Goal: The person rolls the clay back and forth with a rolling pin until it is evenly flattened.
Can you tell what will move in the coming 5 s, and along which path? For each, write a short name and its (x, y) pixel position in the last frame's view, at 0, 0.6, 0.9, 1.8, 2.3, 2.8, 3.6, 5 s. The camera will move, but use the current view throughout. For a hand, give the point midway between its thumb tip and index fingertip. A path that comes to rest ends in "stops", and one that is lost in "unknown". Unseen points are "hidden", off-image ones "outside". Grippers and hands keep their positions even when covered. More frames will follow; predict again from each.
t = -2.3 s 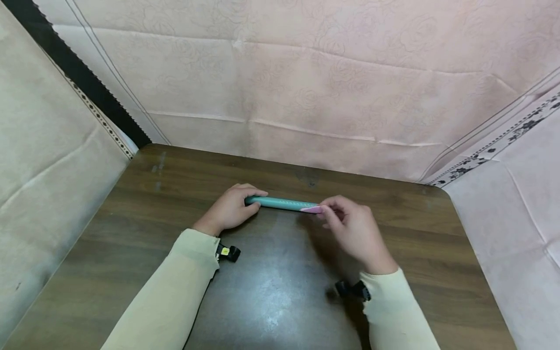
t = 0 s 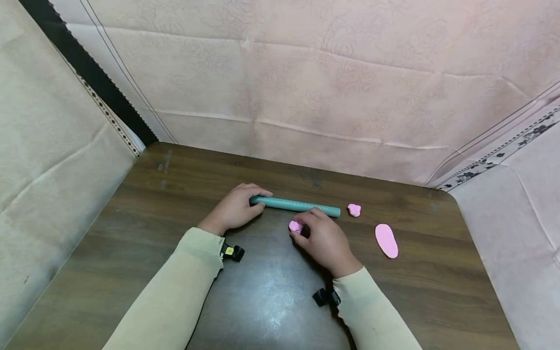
teal rolling pin: (296, 205) (295, 209) (295, 213) (294, 224) (293, 227) (293, 232) stops
left hand: (267, 200) (275, 205) (275, 206) (276, 195) (279, 198) (279, 205) (278, 209) (279, 204)
right hand: (291, 229) (308, 210) (312, 210) (313, 219) (310, 219) (311, 224) (311, 228) (310, 220)

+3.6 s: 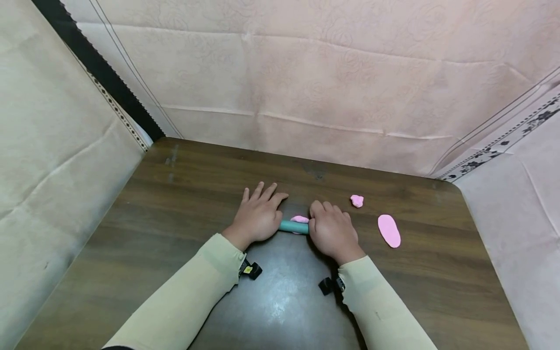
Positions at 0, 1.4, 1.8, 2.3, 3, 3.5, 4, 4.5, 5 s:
teal rolling pin: (295, 227) (295, 223) (296, 221) (295, 224) (295, 224) (295, 220) (295, 218) stops
left hand: (282, 201) (283, 196) (283, 194) (284, 199) (285, 201) (292, 212) (296, 212) (293, 193) (292, 189)
right hand: (314, 219) (313, 211) (313, 209) (312, 213) (312, 212) (311, 207) (311, 200) (311, 198) (312, 195)

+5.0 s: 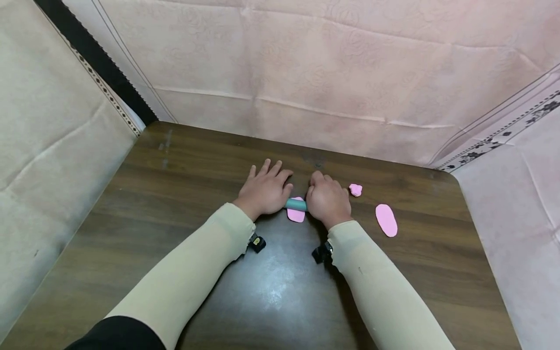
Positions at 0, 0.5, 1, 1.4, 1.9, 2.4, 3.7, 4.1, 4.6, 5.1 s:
teal rolling pin: (294, 205) (294, 202) (294, 197) (294, 193) (294, 190) (294, 194) (290, 218) (289, 224) (290, 219) (292, 204)
left hand: (290, 178) (290, 173) (289, 166) (285, 163) (284, 161) (287, 166) (284, 205) (281, 217) (284, 206) (286, 174)
right hand: (310, 185) (311, 181) (312, 175) (312, 170) (311, 167) (308, 170) (300, 199) (299, 211) (299, 204) (303, 175)

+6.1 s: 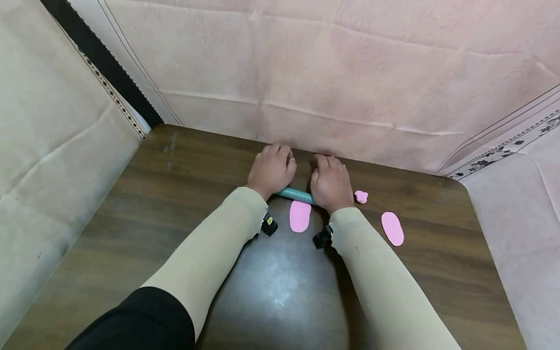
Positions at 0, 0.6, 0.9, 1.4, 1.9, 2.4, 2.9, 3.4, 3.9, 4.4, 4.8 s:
teal rolling pin: (297, 195) (299, 197) (298, 200) (297, 206) (297, 215) (298, 224) (298, 233) (298, 236) (299, 229) (298, 217) (297, 209)
left hand: (289, 159) (293, 164) (294, 167) (293, 179) (289, 191) (288, 206) (285, 226) (285, 235) (289, 216) (291, 196) (291, 179)
right hand: (314, 162) (309, 167) (307, 170) (304, 180) (300, 193) (298, 204) (295, 221) (292, 230) (294, 216) (295, 194) (296, 181)

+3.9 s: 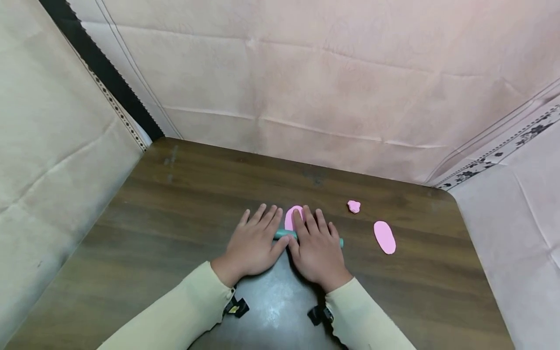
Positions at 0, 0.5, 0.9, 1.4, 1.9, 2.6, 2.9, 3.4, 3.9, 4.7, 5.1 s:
teal rolling pin: (294, 236) (293, 224) (292, 217) (292, 209) (294, 203) (296, 201) (298, 201) stops
pink clay piece: (294, 222) (292, 224) (293, 226) (294, 226) (295, 224) (295, 224) (295, 224) (293, 223) (293, 222) (295, 215) (323, 203)
left hand: (284, 223) (287, 204) (286, 188) (286, 175) (282, 167) (281, 184) (271, 194) stops
right hand: (289, 224) (290, 203) (291, 190) (296, 178) (301, 172) (300, 170) (302, 167) (291, 230) (292, 235) (294, 229) (333, 204)

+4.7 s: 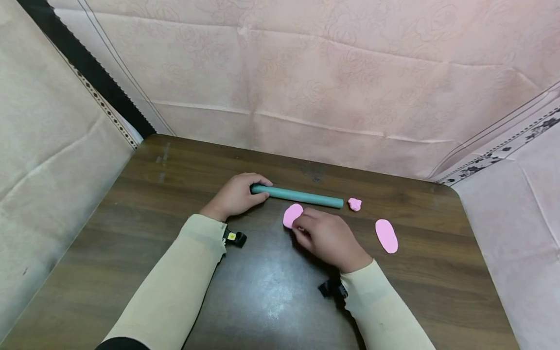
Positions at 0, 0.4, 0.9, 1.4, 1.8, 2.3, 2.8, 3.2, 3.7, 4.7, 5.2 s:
teal rolling pin: (297, 196) (297, 196) (298, 196) (298, 196) (298, 195) (298, 195) (298, 196) (298, 196) (298, 200) (293, 220) (293, 215)
pink clay piece: (293, 216) (323, 204) (374, 213) (371, 226) (370, 237) stops
pink clay piece: (354, 204) (354, 204) (354, 204) (354, 204) (354, 204) (355, 203) (332, 205) (296, 217) stops
left hand: (269, 190) (269, 191) (269, 191) (269, 190) (269, 190) (270, 190) (269, 190) (270, 191) (279, 197) (276, 192) (281, 181)
right hand: (293, 230) (333, 204) (383, 212) (378, 230) (376, 244) (359, 200) (327, 207) (290, 219) (307, 203) (310, 212) (310, 204)

